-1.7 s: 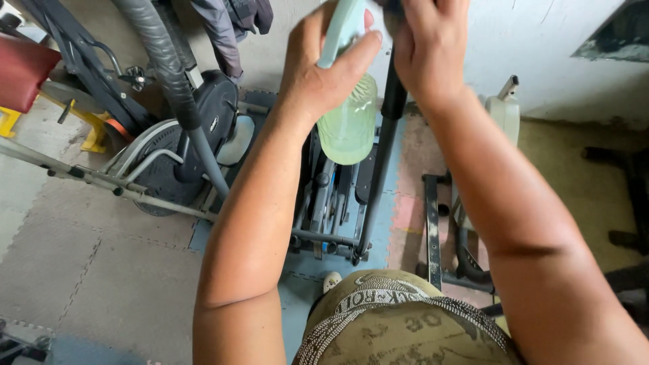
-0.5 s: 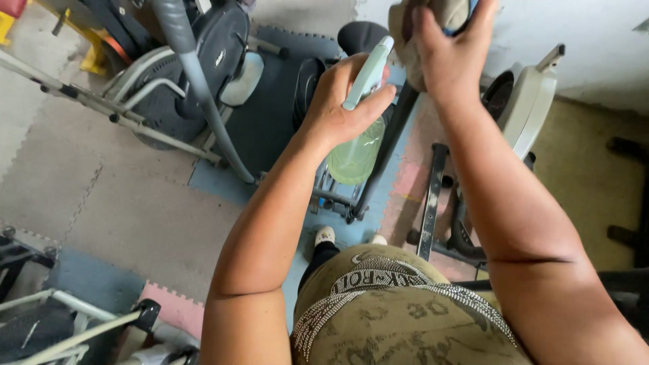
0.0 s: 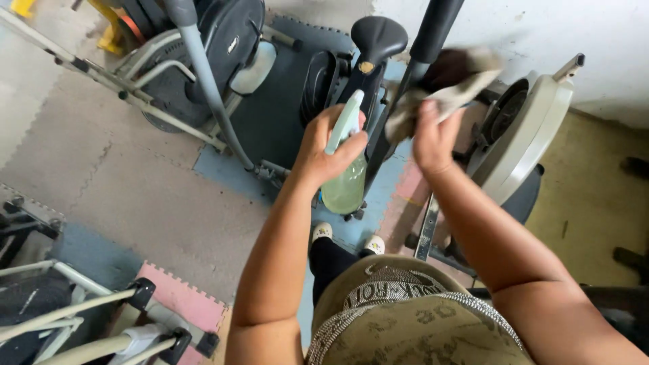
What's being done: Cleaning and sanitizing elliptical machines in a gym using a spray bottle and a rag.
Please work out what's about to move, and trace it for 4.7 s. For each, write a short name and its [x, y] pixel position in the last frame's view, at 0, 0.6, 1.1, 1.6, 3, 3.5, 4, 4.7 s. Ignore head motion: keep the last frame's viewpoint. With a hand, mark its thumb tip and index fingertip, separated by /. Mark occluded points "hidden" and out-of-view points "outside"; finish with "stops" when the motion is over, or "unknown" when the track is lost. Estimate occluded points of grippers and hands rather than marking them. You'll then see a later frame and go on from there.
green translucent spray bottle: [344, 172] [313, 198] [301, 206] [299, 206] [276, 210] [277, 210] [276, 208] [265, 210]
beige and blue cleaning rag: [441, 89] [377, 86] [347, 135] hidden [318, 165] [325, 158] [322, 161] [329, 138]
left hand: [362, 136]/[360, 123] [331, 165]/[330, 152] [324, 180]/[325, 166] [320, 181]/[324, 170] [293, 194]/[292, 184] [294, 193]/[294, 183] [295, 193]/[296, 183] [283, 193]/[285, 185]
right hand: [428, 100]/[440, 87] [361, 124]/[359, 95] [359, 148]/[353, 133] [379, 85]/[380, 81] [317, 179]/[324, 161] [324, 160]/[327, 154] [322, 177]/[320, 166] [323, 148]/[327, 139]

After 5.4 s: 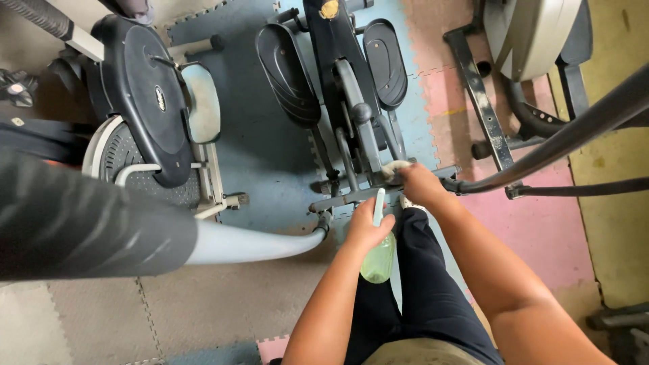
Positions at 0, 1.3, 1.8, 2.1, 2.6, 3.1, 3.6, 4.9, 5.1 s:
green translucent spray bottle: [377, 251] [373, 258] [372, 259] [375, 255] [381, 245] [372, 245] [380, 246] [378, 257] [389, 264]
beige and blue cleaning rag: [396, 170] [375, 169] [409, 133] [370, 141] [355, 157] [339, 117] [344, 159] [451, 148] [431, 159]
left hand: [390, 216]/[383, 204] [381, 224]/[373, 213] [379, 224]/[371, 211] [383, 221]/[374, 207] [377, 212]/[369, 201] [369, 213]/[360, 204] [377, 212]/[369, 205] [383, 226]/[375, 214] [395, 237]/[387, 219]
right hand: [407, 191]/[395, 177] [379, 191]/[368, 176] [428, 156]/[419, 138] [384, 163]/[368, 145] [359, 173]/[354, 157] [347, 136]/[341, 128] [353, 174]/[343, 162] [456, 163]/[450, 154] [438, 175]/[433, 155]

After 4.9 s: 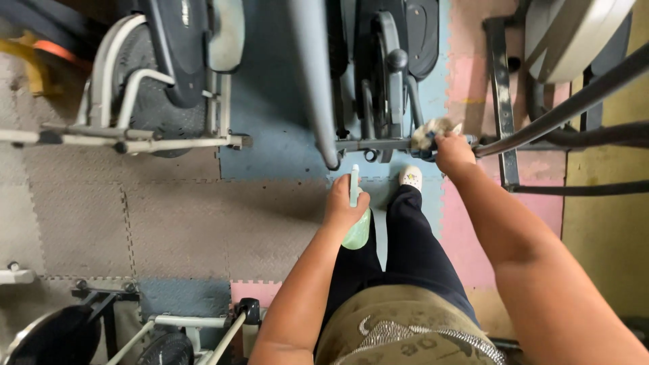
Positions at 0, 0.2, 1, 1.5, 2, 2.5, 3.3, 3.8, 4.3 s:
green translucent spray bottle: [355, 221] [364, 224] [372, 178] [406, 140] [394, 164] [383, 145] [418, 119] [473, 93] [564, 27]
beige and blue cleaning rag: [432, 135] [413, 137] [392, 141] outside [402, 151] outside outside outside outside
left hand: [362, 192]/[356, 181] [372, 199]/[366, 182] [376, 144]/[367, 125] [411, 102]/[402, 75] [402, 129]/[397, 106] [385, 107]/[379, 80] [448, 59]/[439, 10] outside outside
right hand: [436, 148]/[431, 141] [418, 152]/[415, 134] [395, 161]/[384, 151] outside [396, 147]/[405, 118] [424, 57]/[410, 3] outside [507, 20]/outside outside

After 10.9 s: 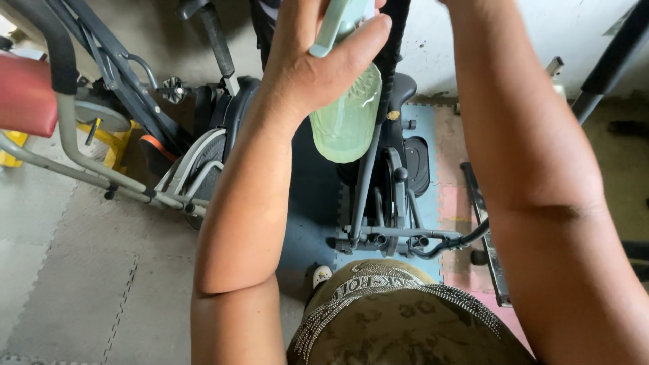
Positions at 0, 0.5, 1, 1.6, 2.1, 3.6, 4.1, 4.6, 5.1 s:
green translucent spray bottle: [346, 101] [310, 129] [285, 143] [284, 164] [268, 178] [293, 200] [267, 220] [247, 218] [246, 154]
beige and blue cleaning rag: hidden [356, 81] [317, 59] [316, 63] [324, 166] hidden [328, 171] [362, 171] [325, 35]
left hand: [383, 23]/[373, 3] [323, 64]/[311, 37] [293, 90]/[280, 77] [294, 121]/[289, 111] [284, 139]/[283, 129] [314, 171]/[313, 157] [286, 189]/[286, 177] [266, 185]/[268, 172] [265, 120]/[267, 105]

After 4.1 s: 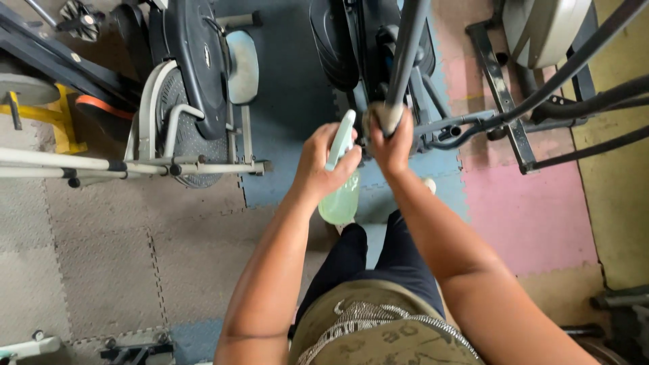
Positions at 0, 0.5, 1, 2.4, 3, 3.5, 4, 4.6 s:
green translucent spray bottle: [340, 188] [328, 192] [323, 118] [451, 97] [448, 117] [452, 113] [435, 140] [407, 172]
beige and blue cleaning rag: [381, 120] [428, 112] outside outside outside outside [499, 39] [465, 122]
left hand: [356, 150]/[351, 136] [345, 150]/[341, 134] [344, 69]/[340, 49] [502, 38]/[499, 15] [497, 67]/[494, 49] [494, 65]/[492, 46] [473, 98]/[470, 80] [434, 137]/[429, 118]
right hand: [373, 121]/[385, 110] [418, 118]/[428, 98] outside outside outside outside [490, 42]/[512, 20] [467, 121]/[473, 97]

